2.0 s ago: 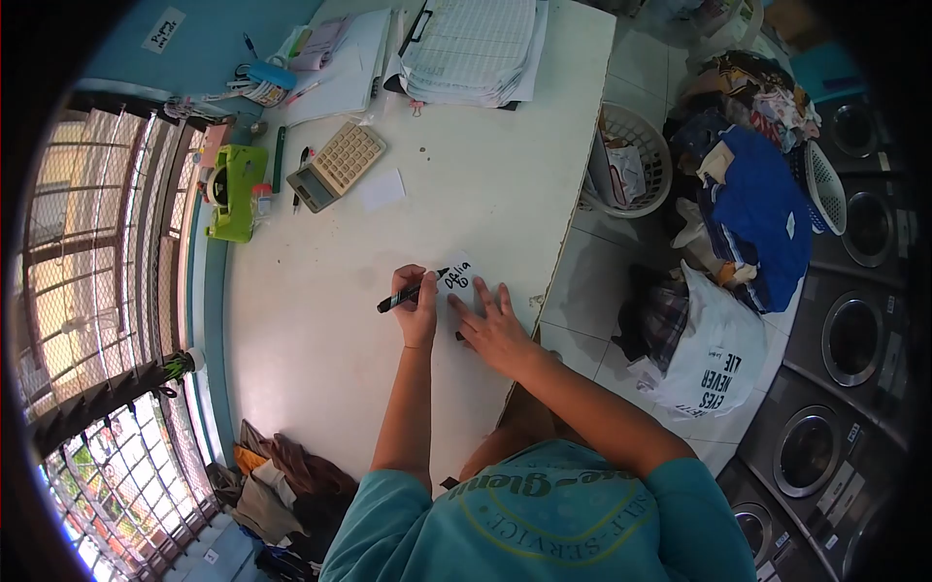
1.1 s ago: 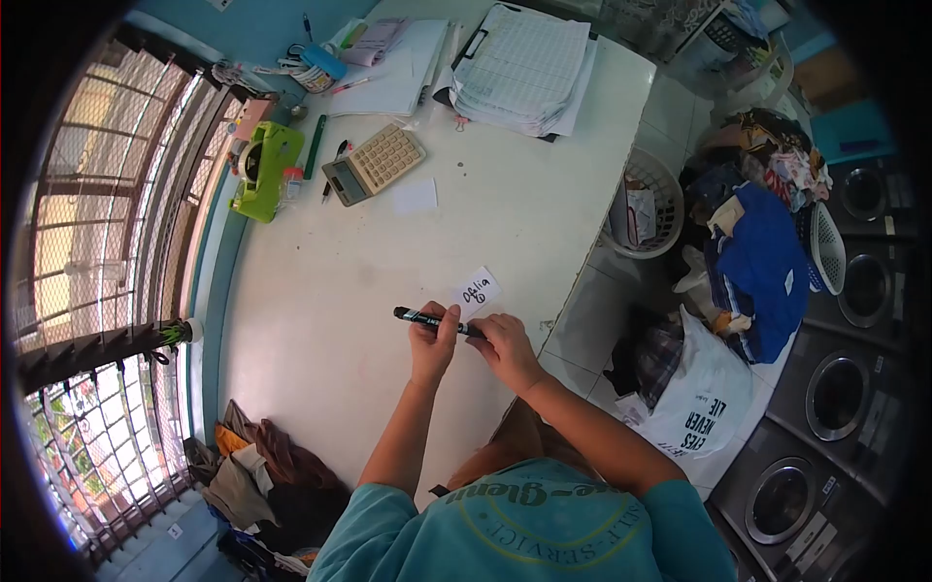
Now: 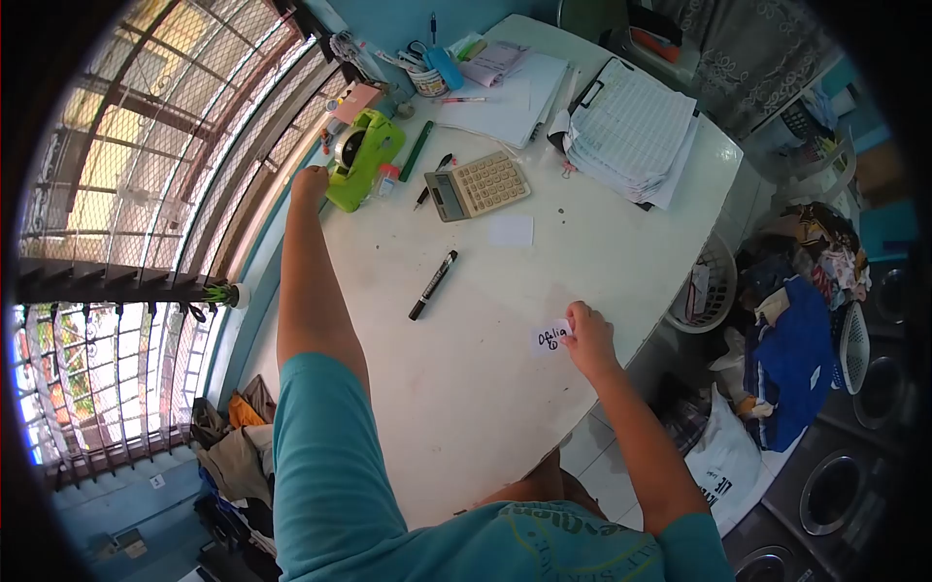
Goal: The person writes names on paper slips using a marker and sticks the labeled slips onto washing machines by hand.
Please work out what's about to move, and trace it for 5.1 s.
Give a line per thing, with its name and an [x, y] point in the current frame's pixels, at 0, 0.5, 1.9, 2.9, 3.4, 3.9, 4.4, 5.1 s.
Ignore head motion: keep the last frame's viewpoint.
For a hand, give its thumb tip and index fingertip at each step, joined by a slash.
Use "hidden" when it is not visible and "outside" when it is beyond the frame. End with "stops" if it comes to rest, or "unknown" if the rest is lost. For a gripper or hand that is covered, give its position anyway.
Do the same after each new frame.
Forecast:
white paper slip (Ofelia 1): [552, 338] [545, 338] [673, 409] outside outside outside outside outside
left hand: [326, 171]/[323, 169] [328, 168]/[326, 176] [673, 409]/[670, 407] outside outside outside outside outside
right hand: [564, 338]/[570, 318] [559, 335]/[566, 328] [684, 398]/[680, 392] outside outside outside outside outside

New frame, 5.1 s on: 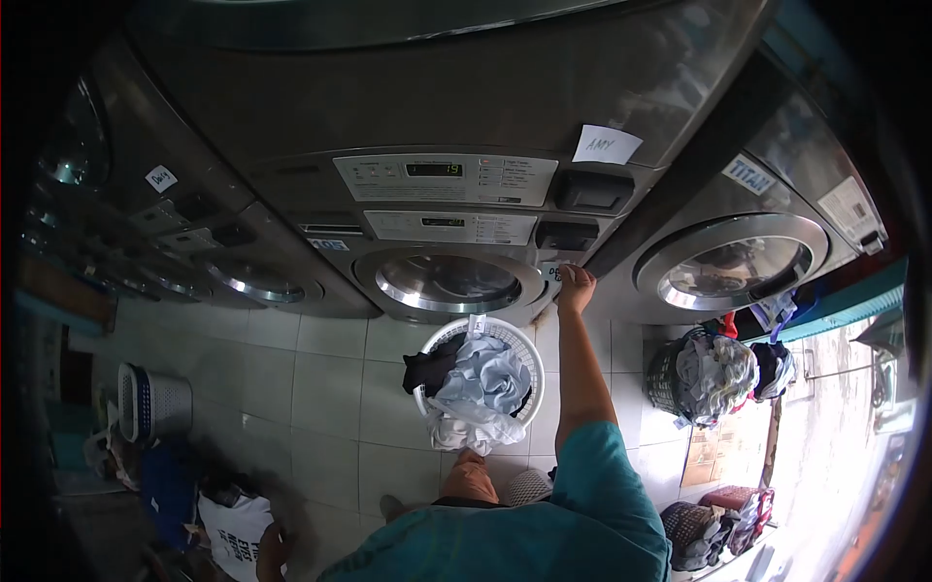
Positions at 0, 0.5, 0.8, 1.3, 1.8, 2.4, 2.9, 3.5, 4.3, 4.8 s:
left hand: [297, 537]/[284, 525] [297, 537]/[281, 523] [297, 557]/[282, 544] [301, 567]/[288, 558] outside unknown
right hand: [561, 267]/[565, 266] [559, 265]/[562, 274] [560, 258]/[557, 265] [559, 262]/[553, 282] [287, 507]/[306, 512] [277, 548]/[282, 533] outside outside outside outside

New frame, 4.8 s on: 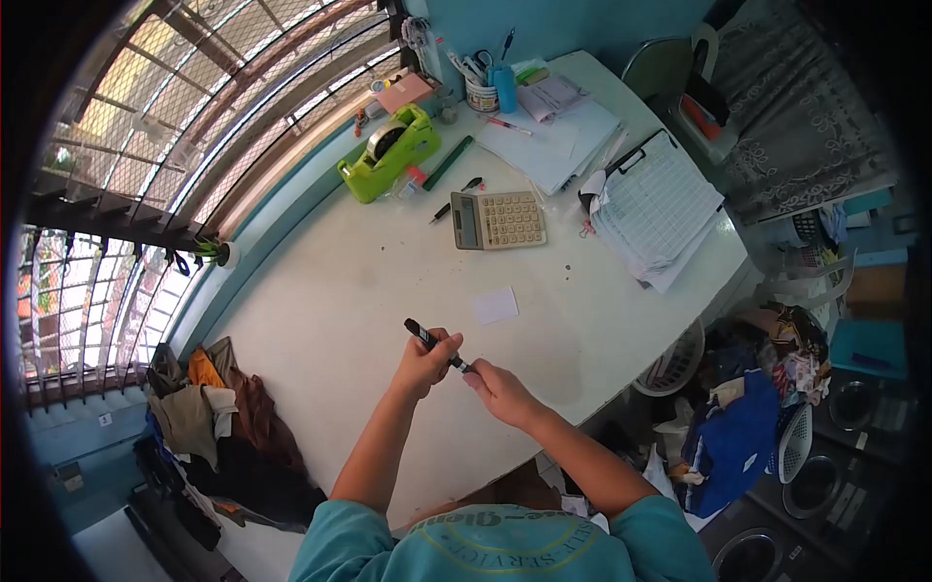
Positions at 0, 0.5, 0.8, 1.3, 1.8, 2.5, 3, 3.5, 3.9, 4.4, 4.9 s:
black marker pen: [437, 345] [407, 296] [465, 325] [481, 296] [478, 298] [511, 291] [507, 281] [504, 280] [504, 282] [510, 284] [481, 224]
black marker cap: [469, 371] [507, 339] [509, 323] [509, 316] [515, 314] [545, 301] [551, 297] [550, 295] [552, 293] [552, 292] [573, 285]
white paper slip (Ofelia 2): [495, 304] [498, 305] [497, 300] [499, 295] [496, 294] [530, 264] [538, 264] [535, 263] [535, 263] [538, 265] [540, 278]
blank white paper slip: hidden hidden hidden hidden hidden hidden hidden hidden hidden [516, 264] [487, 193]
left hand: [452, 333]/[441, 347] [423, 284]/[423, 281] [475, 326]/[476, 311] [490, 305]/[490, 282] [489, 303]/[488, 284] [532, 289]/[522, 277] [534, 284]/[524, 270] [528, 282]/[522, 270] [530, 282]/[523, 270] [531, 282]/[527, 272] [496, 196]/[492, 193]
right hand: [466, 380]/[476, 378] [513, 338]/[513, 326] [511, 319]/[510, 313] [517, 313]/[516, 307] [518, 314]/[518, 301] [532, 301]/[544, 293] [531, 296]/[550, 284] [533, 293]/[549, 285] [537, 290]/[550, 284] [539, 288]/[551, 282] [552, 288]/[564, 287]

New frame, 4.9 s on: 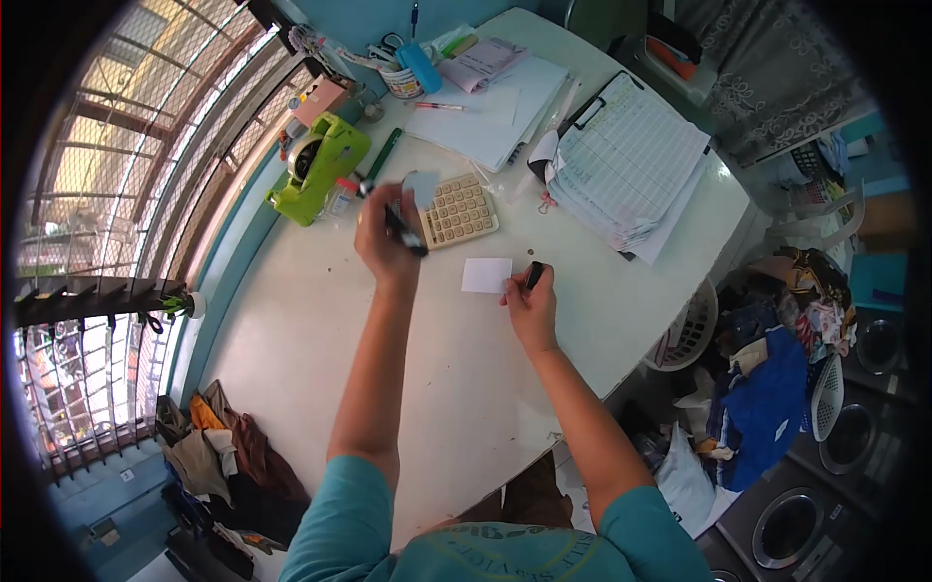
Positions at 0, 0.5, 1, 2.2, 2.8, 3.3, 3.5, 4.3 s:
black marker pen: [399, 228] [428, 284] [432, 355] [436, 357] [438, 356] [440, 355] [444, 356] [446, 344]
black marker cap: [534, 274] [503, 307] [476, 395] [472, 396] [473, 395] [473, 395] [473, 395] hidden
white paper slip (Ofelia 2): [486, 275] [482, 332] [474, 333] [476, 334] [477, 334] [478, 334] [479, 333] hidden
blank white paper slip: [421, 186] [468, 124] stops
left hand: [407, 192]/[398, 190] [446, 257]/[443, 242] [450, 342]/[446, 345] [456, 338]/[451, 347] [461, 339]/[454, 346] [467, 339]/[461, 341] [468, 337]/[461, 338] [473, 330]/[465, 333]
right hand: [510, 281]/[525, 277] [508, 324]/[513, 307] [482, 395]/[486, 385] stops

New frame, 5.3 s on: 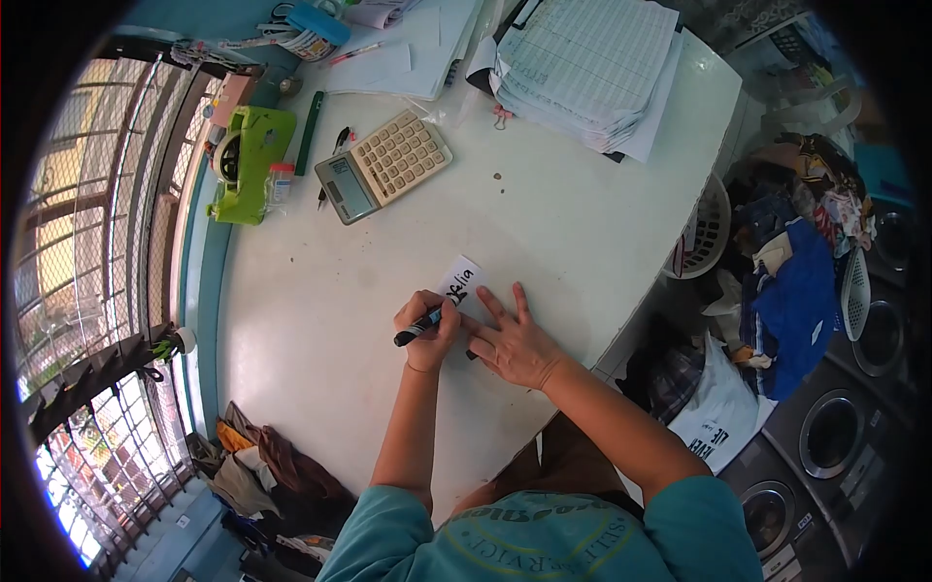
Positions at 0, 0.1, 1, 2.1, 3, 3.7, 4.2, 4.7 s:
black marker pen: [424, 323] [421, 324] [403, 323] [424, 326] [416, 320] [424, 364] [453, 354] [418, 306]
black marker cap: [472, 354] [472, 355] [473, 358] [477, 345] [472, 338] [477, 335] [482, 335] hidden
left hand: [448, 302]/[441, 309] [449, 303]/[442, 310] [421, 305]/[413, 304] [441, 300]/[437, 309] [434, 297]/[430, 309] [431, 336]/[428, 360] [469, 323]/[464, 344] [445, 303]/[434, 317]
right hand: [481, 354]/[482, 343] [480, 354]/[481, 343] [483, 354]/[481, 345] [484, 346]/[471, 331] [477, 341]/[462, 319] [481, 336]/[487, 325] [487, 333]/[492, 326] [489, 336]/[483, 316]

